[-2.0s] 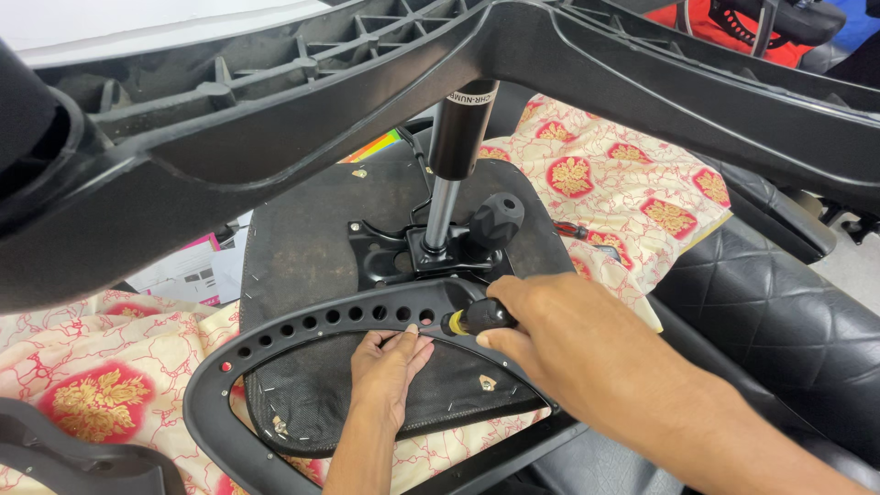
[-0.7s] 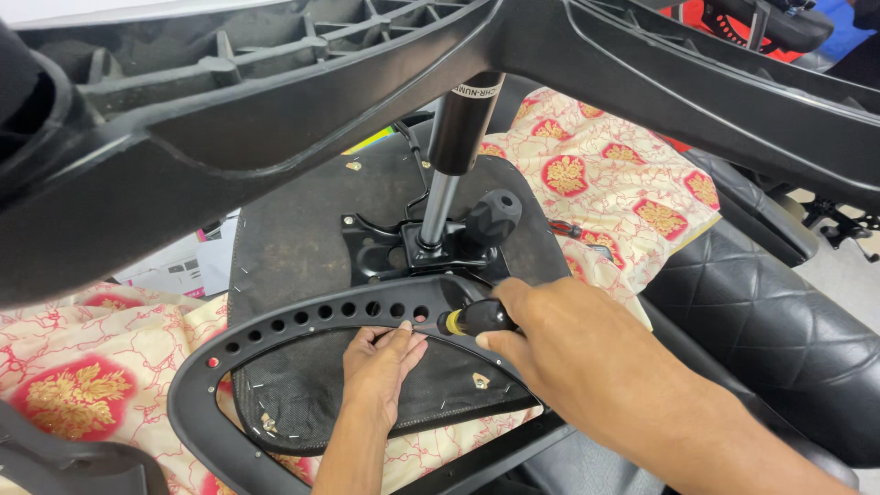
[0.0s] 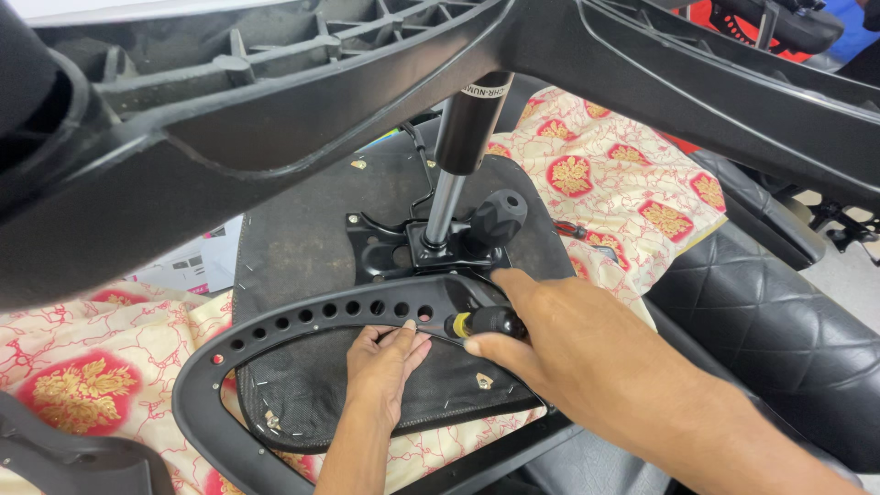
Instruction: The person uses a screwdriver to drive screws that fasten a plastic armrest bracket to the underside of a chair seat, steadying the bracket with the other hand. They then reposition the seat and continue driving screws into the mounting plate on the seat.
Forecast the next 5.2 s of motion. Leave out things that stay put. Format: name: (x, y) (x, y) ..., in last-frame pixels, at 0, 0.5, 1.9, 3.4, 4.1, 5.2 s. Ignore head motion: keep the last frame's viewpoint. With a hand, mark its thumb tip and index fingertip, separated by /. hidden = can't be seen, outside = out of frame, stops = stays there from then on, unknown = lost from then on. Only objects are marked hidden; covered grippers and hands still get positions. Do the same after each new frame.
black and yellow screwdriver: (476, 323) (470, 320) (467, 320) (431, 297) (456, 284) (427, 297)
black plastic loop armrest with holes: (341, 308) (341, 308) (338, 309) (355, 304) (389, 294) (366, 286)
left hand: (411, 324)/(410, 324) (411, 323)/(409, 325) (409, 322)/(406, 324) (318, 313)/(316, 308) (361, 291)/(362, 300) (362, 291)/(385, 307)
right hand: (478, 344)/(511, 311) (467, 337)/(486, 306) (472, 342)/(508, 328) (436, 300)/(460, 266) (456, 292)/(476, 260) (430, 316)/(422, 277)

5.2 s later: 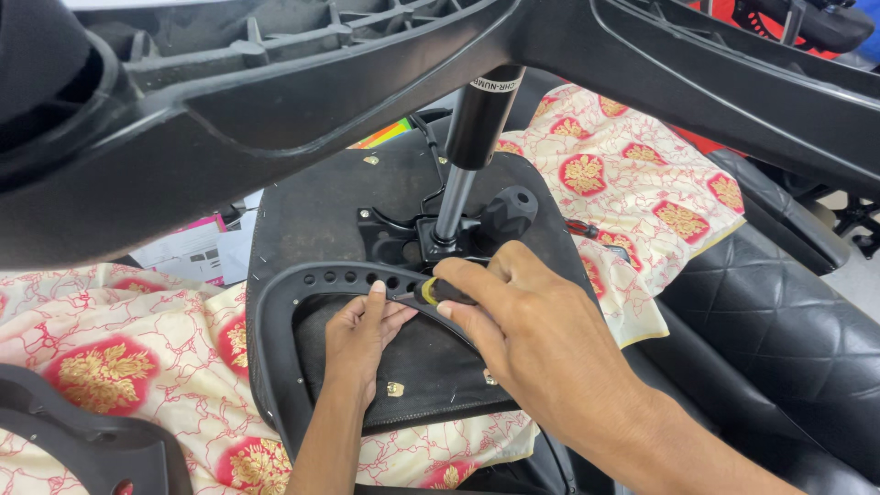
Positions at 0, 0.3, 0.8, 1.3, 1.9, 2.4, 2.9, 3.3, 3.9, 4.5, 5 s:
right hand: (445, 309)/(439, 271) (455, 323)/(441, 286) (475, 337)/(478, 292) (450, 325)/(492, 316) (468, 341)/(466, 317) (478, 317)/(483, 273) (464, 325)/(493, 312) (453, 318)/(485, 301) (449, 314)/(465, 270) (472, 311)/(475, 264) (455, 310)/(463, 265)

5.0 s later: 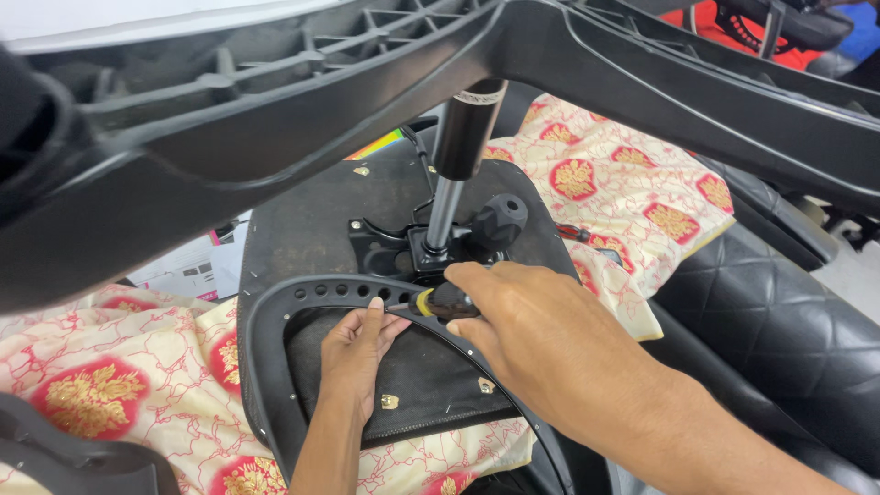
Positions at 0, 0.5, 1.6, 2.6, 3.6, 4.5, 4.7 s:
right hand: (446, 326)/(451, 279) (453, 324)/(455, 273) (455, 328)/(488, 318) (480, 330)/(438, 303) (457, 318)/(511, 321) (467, 328)/(443, 304) (443, 347)/(453, 306)

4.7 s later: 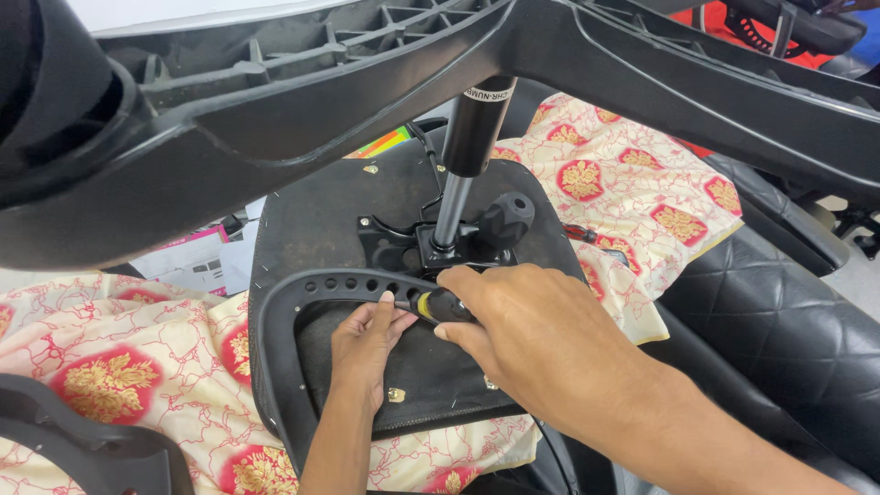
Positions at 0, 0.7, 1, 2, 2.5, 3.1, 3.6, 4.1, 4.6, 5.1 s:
black and yellow screwdriver: (439, 305) (459, 281) (432, 263) (378, 290) (407, 283) (368, 319) (371, 314) (375, 314) (356, 325) (374, 307)
black plastic loop armrest with holes: (382, 286) (383, 278) (385, 282) (358, 275) (382, 265) (408, 276) (411, 279) (407, 272) (424, 284) (416, 252)
left hand: (387, 295)/(402, 311) (357, 289)/(369, 295) (320, 294)/(337, 288) (308, 295)/(306, 298) (342, 311)/(330, 286) (349, 311)/(338, 290) (343, 307)/(336, 291) (344, 307)/(336, 292) (343, 308)/(337, 293) (369, 285)/(362, 264)
right hand: (443, 335)/(455, 297) (447, 297)/(513, 302) (418, 283)/(455, 254) (372, 311)/(389, 260) (408, 302)/(425, 255) (392, 356)/(373, 313) (390, 351)/(392, 315) (381, 351)/(403, 320) (347, 365)/(386, 354) (365, 327)/(350, 304)

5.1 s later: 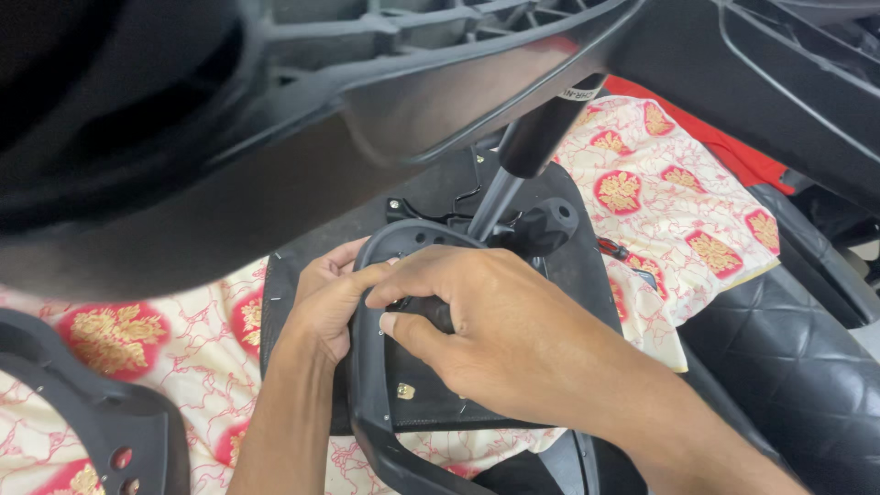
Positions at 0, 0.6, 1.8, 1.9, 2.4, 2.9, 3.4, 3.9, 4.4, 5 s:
black and yellow screwdriver: (410, 305) (411, 345) (388, 330) (393, 326) (450, 292) (488, 351) (465, 357) (464, 353) (442, 340) (457, 334)
black plastic loop armrest with holes: (447, 241) (489, 267) (485, 265) (486, 265) (496, 259) (514, 262) (515, 264) (517, 264) (513, 267) (508, 264)
left hand: (392, 269)/(386, 244) (396, 273)/(397, 247) (379, 270)/(391, 245) (381, 270)/(389, 243) (387, 311)/(391, 316) (406, 284)/(400, 304) (409, 285)/(402, 299) (411, 287)/(404, 299) (408, 289)/(399, 299) (401, 289)/(393, 300)
right hand: (398, 328)/(382, 296) (398, 335)/(372, 319) (349, 309)/(369, 342) (360, 302)/(362, 312) (402, 263)/(409, 322) (501, 353)/(515, 410) (481, 345)/(482, 395) (475, 343)/(473, 389) (457, 316)/(455, 362) (444, 339)/(453, 338)

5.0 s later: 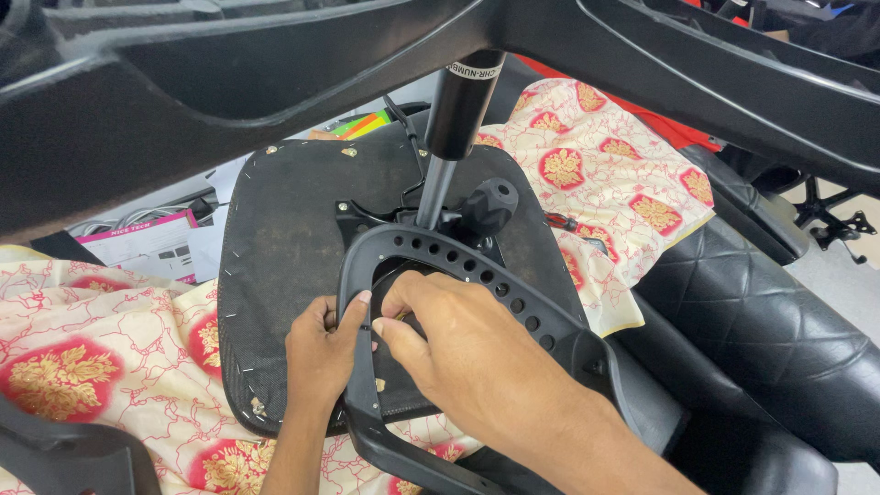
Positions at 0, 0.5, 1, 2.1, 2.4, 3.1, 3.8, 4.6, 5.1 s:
black and yellow screwdriver: (404, 325) (389, 346) (398, 356) (400, 329) (398, 336) (402, 324) (405, 322) (400, 345) (456, 325)
left hand: (363, 298)/(359, 311) (369, 309)/(361, 309) (370, 298)/(360, 316) (368, 298)/(363, 313) (368, 296)/(363, 313) (369, 296)/(363, 314) (369, 292)/(359, 319) (367, 294)/(358, 320) (363, 270)/(364, 304)
right hand: (390, 330)/(403, 329) (390, 360)/(369, 338) (410, 376)/(386, 362) (408, 370)/(429, 347) (386, 371)/(432, 350) (401, 357)/(426, 323) (397, 341)/(443, 337) (392, 383)/(448, 368) (446, 342)/(457, 313)

